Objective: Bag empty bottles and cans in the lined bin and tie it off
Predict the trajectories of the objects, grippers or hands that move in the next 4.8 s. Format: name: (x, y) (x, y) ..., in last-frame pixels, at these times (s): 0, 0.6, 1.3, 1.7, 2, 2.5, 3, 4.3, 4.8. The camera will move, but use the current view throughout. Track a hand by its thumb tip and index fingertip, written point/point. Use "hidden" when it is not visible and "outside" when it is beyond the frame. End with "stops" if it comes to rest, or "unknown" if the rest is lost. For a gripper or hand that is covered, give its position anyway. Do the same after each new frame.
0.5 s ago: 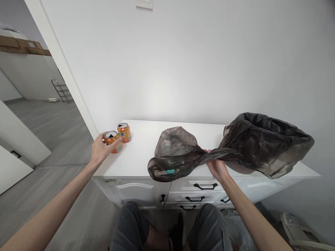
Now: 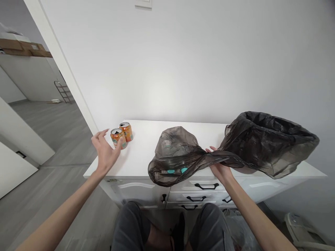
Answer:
loose black trash bag: (179, 155) (188, 153) (192, 156) (178, 155) (177, 162) (179, 163) (184, 165) (177, 168) (173, 166)
clear plastic bottle with teal cap: hidden hidden (174, 154) (105, 130) (102, 148) (104, 140) (106, 138) stops
clear plastic bottle with teal cap: hidden hidden (189, 165) (185, 162) (191, 157) (200, 152) (217, 159) (89, 159) (90, 149)
left hand: (123, 139)/(112, 132) (166, 173)/(181, 164) (175, 157)/(180, 148) (87, 123)/(89, 113) (99, 135)/(95, 131) (105, 126)/(102, 123) (133, 144)/(122, 129) (113, 164)/(102, 151) (107, 152)/(92, 147)
right hand: (214, 152)/(211, 150) (196, 173)/(188, 169) (184, 168)/(194, 169) (184, 166)/(192, 170) (195, 160)/(200, 164) (204, 155)/(209, 160) (217, 162)/(218, 161) (191, 170)/(187, 162) (192, 173)/(187, 165)

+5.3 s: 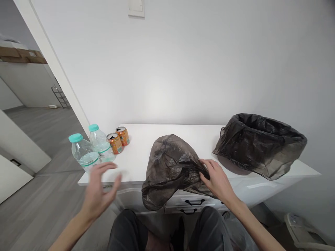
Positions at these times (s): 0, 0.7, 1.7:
loose black trash bag: (172, 170) (176, 186) (170, 167)
right hand: (202, 171)/(199, 160) (191, 157)/(185, 151) (192, 161)/(188, 152)

